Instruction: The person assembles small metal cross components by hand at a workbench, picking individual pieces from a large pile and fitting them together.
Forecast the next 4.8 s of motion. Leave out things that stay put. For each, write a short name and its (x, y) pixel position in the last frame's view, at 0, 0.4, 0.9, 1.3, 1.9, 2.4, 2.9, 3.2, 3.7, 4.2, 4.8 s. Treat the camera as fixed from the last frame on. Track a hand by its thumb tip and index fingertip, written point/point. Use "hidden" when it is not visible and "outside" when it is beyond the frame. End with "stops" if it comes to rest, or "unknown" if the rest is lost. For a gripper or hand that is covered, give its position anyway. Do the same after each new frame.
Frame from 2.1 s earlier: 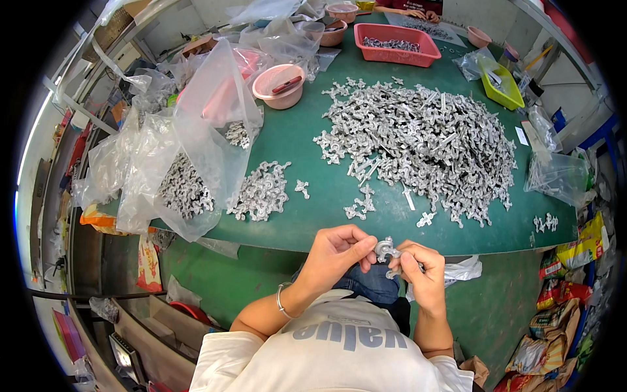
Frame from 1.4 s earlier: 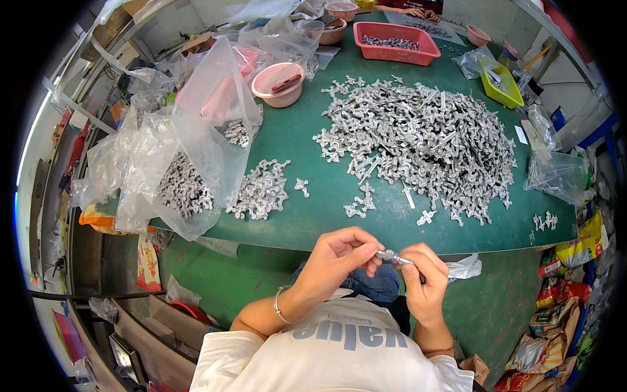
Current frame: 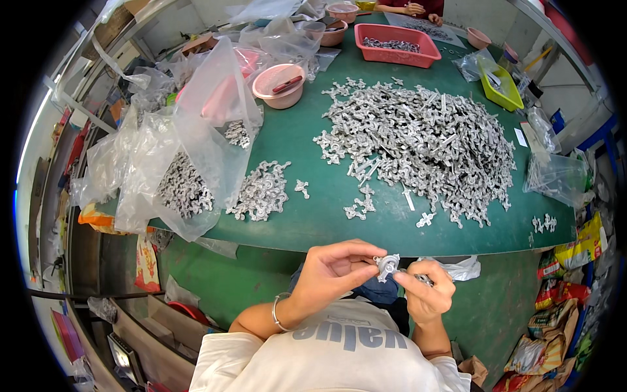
right hand: (401, 281)/(395, 273) (406, 277)/(405, 264) (408, 274)/(405, 261) (408, 274)/(405, 262) (397, 278)/(401, 262) (394, 277)/(402, 265) (391, 279)/(399, 273) (396, 274)/(406, 259) (393, 284)/(406, 265) (397, 279)/(406, 261) (410, 262)/(402, 258)

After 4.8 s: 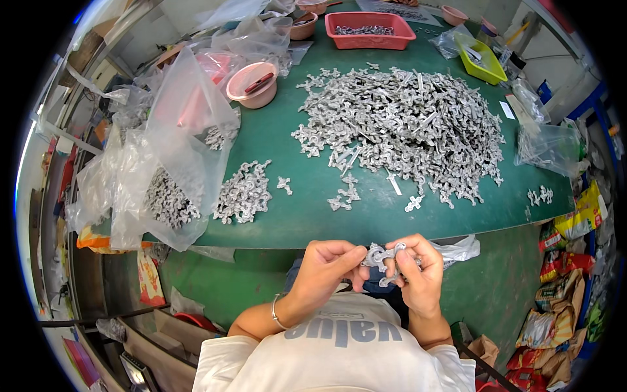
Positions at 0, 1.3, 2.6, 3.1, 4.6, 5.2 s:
small silver metal cross: (338, 203) (352, 215) (378, 259) (387, 263) (404, 275) (403, 271)
bunch of silver metal crosses: (400, 270) (387, 237) (396, 276) (403, 285) (417, 301) (417, 299)
left hand: (358, 248)/(367, 263) (348, 222)/(342, 203) (355, 251)/(365, 255) (367, 252)/(375, 260) (397, 247)/(395, 271) (395, 246)/(396, 266)
right hand: (397, 250)/(388, 246) (375, 227)/(372, 214) (399, 255)/(387, 269) (411, 267)/(395, 276) (405, 301)/(406, 298) (403, 296)/(406, 294)

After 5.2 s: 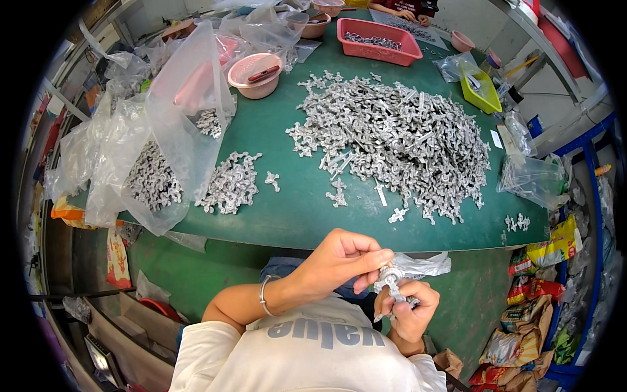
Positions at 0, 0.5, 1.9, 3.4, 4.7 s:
small silver metal cross: (338, 198) (338, 198) (366, 243) (382, 265) (349, 227)
bunch of silver metal crosses: (402, 306) (401, 298) (383, 263) (398, 294) (391, 270)
left hand: (388, 254)/(386, 273) (385, 248)/(382, 268) (357, 244)/(360, 233) (366, 271)/(372, 252) (331, 220)/(332, 228)
right hand: (389, 302)/(391, 300) (399, 286)/(393, 285) (374, 249)/(373, 238) (368, 290)/(387, 275) (393, 247)/(383, 245)

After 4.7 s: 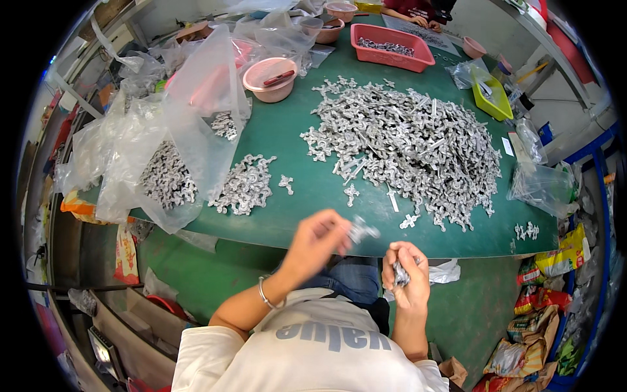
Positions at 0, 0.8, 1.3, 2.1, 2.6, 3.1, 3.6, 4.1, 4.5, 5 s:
small silver metal cross: (351, 193) (352, 194) (370, 224) (382, 263) (383, 270) (382, 274) (377, 286) (377, 297) (377, 295) (367, 279)
bunch of silver metal crosses: (400, 275) (389, 262) (383, 251) (397, 290) (398, 297) (396, 301) (394, 307) (395, 311) (394, 310) (387, 294)
left hand: (342, 224)/(344, 232) (352, 202)/(349, 189) (363, 229)/(363, 219) (365, 259)/(370, 255) (366, 260)/(371, 259) (366, 267)/(371, 264) (369, 274)/(381, 268) (371, 287)/(379, 285) (370, 285)/(377, 284) (362, 272)/(372, 268)
right hand: (403, 252)/(393, 250) (388, 241)/(382, 236) (371, 239)/(377, 226) (403, 265)/(391, 273) (405, 274)/(393, 281) (399, 281)/(395, 283) (393, 289)/(394, 287) (393, 296)/(394, 292) (393, 295)/(396, 290) (386, 279)/(387, 277)

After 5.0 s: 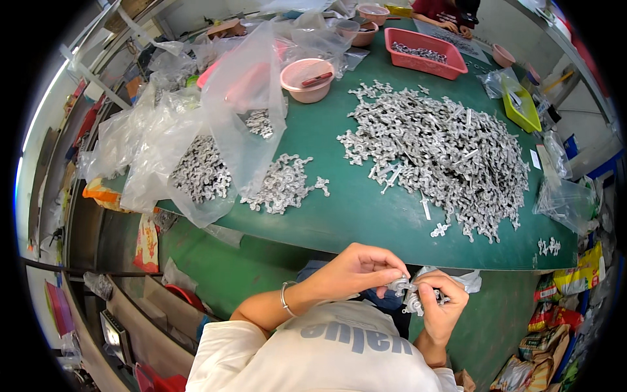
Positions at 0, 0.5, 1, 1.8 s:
small silver metal cross: (401, 285) (384, 283) (373, 275) (381, 260)
bunch of silver metal crosses: (417, 301) (405, 296) (393, 290) (398, 278)
left hand: (397, 278)/(406, 275) (381, 271)/(387, 274) (368, 260)/(377, 267) (327, 196)/(320, 182)
right hand: (418, 286)/(419, 284) (399, 282)/(401, 279) (390, 273)/(391, 270) (398, 258)/(396, 260)

